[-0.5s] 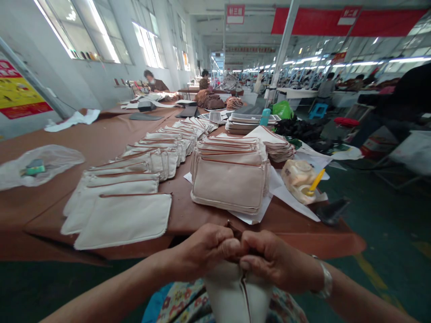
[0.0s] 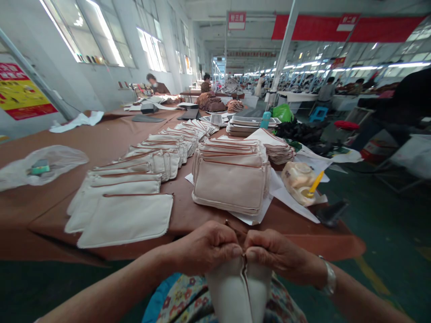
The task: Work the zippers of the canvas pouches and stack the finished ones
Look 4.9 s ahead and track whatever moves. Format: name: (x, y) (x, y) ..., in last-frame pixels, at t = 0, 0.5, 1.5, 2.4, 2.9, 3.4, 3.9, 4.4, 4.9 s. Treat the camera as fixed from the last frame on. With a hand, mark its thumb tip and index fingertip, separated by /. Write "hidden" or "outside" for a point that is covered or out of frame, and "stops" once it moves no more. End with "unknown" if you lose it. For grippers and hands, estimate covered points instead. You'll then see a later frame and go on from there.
cream canvas pouch with brown zipper: (239, 290) (234, 296) (222, 317) (242, 314) (239, 320) outside outside outside outside
left hand: (248, 257)/(228, 266) (229, 262)/(211, 262) outside/(231, 286) (247, 280)/(238, 279) (245, 284)/(234, 279) (235, 285)/(232, 289) (246, 315)/(237, 304) outside/(236, 317) (249, 310)/(236, 300)
right hand: (246, 259)/(257, 266) (259, 263)/(248, 247) (240, 270)/(241, 267) (245, 271)/(248, 268) (238, 276)/(248, 275) (245, 275)/(243, 280) (260, 300)/(252, 296) (246, 315)/outside (249, 305)/(262, 309)

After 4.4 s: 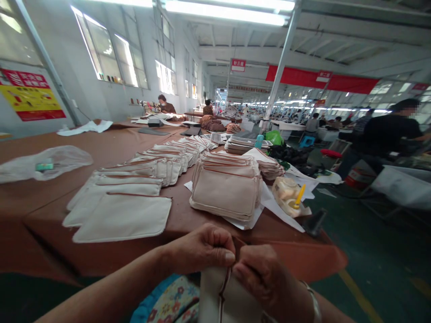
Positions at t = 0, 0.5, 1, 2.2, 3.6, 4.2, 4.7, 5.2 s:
cream canvas pouch with brown zipper: (226, 294) (230, 289) (237, 295) (225, 298) (225, 305) (223, 307) (228, 316) (229, 314)
left hand: (239, 259)/(229, 266) (238, 246)/(229, 256) (234, 267)/(221, 271) (235, 262)/(235, 267) (239, 274)/(241, 288) (234, 275)/(230, 286) (223, 281)/(227, 288) (225, 280)/(226, 289)
right hand: (236, 263)/(253, 278) (239, 251)/(248, 264) (241, 262)/(247, 272) (245, 261)/(238, 265) (253, 264)/(247, 273) (255, 275)/(245, 283) (238, 270)/(250, 292) (242, 272)/(250, 286)

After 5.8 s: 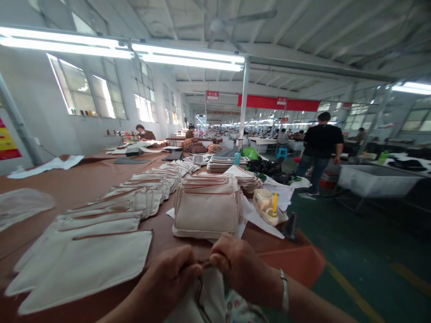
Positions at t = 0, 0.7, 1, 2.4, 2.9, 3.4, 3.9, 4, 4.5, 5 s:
cream canvas pouch with brown zipper: (202, 296) (216, 195) (237, 171) stops
cream canvas pouch with brown zipper: (206, 214) (206, 214) (206, 214) (110, 260) (197, 289) (206, 258) (208, 246) (209, 244) (211, 249) (208, 245)
right hand: (214, 263)/(214, 263) (239, 164)/(237, 167) unknown

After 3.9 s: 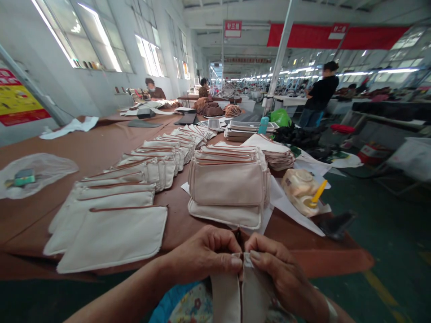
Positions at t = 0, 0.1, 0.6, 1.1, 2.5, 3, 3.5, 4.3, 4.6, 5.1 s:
cream canvas pouch with brown zipper: (240, 293) (241, 291) (242, 286) (239, 287) (240, 288) (240, 239) (234, 245) (226, 279) (234, 280) (240, 283)
left hand: (243, 263)/(241, 271) (245, 260)/(242, 270) (241, 255)/(237, 264) (251, 255)/(236, 269) (247, 250)/(227, 264) unknown
right hand: (251, 252)/(251, 265) (253, 248)/(250, 263) (243, 255)/(247, 257) (255, 269)/(246, 272) (251, 256)/(260, 272) (272, 247)/(272, 253) (267, 255)/(271, 249) (243, 247)/(244, 251) (243, 247)/(243, 252) (244, 237)/(247, 250)

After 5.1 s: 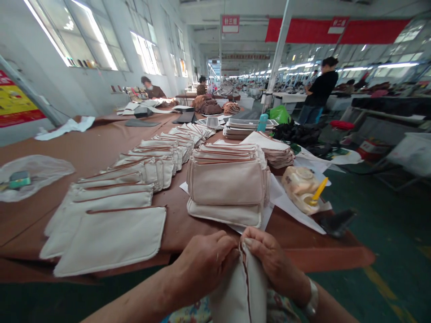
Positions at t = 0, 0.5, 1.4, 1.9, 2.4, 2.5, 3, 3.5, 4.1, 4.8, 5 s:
cream canvas pouch with brown zipper: (239, 286) (240, 290) (241, 292) (242, 297) (240, 296) (239, 293) (239, 293) (247, 297) (241, 296) (240, 295) (236, 298)
left hand: (234, 251)/(234, 257) (233, 263)/(232, 267) (232, 256)/(236, 260) (232, 264)/(236, 267) (238, 260)/(234, 265) (237, 259)/(234, 265) (241, 263)/(240, 267) (246, 266)/(242, 270) (248, 267)/(243, 270) (238, 262)/(238, 269) (235, 265)/(236, 268)
right hand: (243, 239)/(246, 252) (246, 253)/(243, 260) (249, 253)/(245, 263) (246, 263)/(242, 271) (253, 261)/(254, 271) (253, 258)/(256, 273) (253, 257)/(254, 274) (259, 261)/(267, 282) (254, 257)/(255, 273) (241, 260)/(247, 264) (242, 264)/(244, 268)

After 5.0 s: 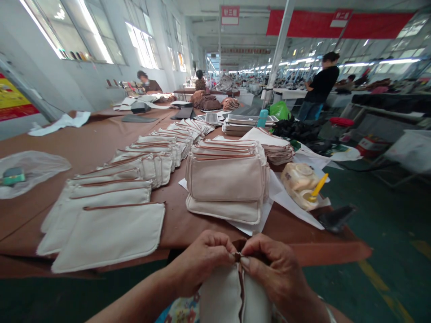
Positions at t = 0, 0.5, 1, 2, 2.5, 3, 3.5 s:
cream canvas pouch with brown zipper: (236, 293) (233, 302) (240, 305) (232, 256) (255, 116) (263, 133) (263, 133)
left hand: (235, 260)/(236, 264) (244, 261)/(230, 273) (245, 273)/(236, 279) (225, 248)/(223, 263) unknown
right hand: (242, 259)/(243, 264) (249, 277)/(243, 282) (246, 265)/(259, 287) (247, 286)/(236, 228) (290, 98)/(287, 101) (249, 169)/(253, 167) (253, 175)/(250, 174)

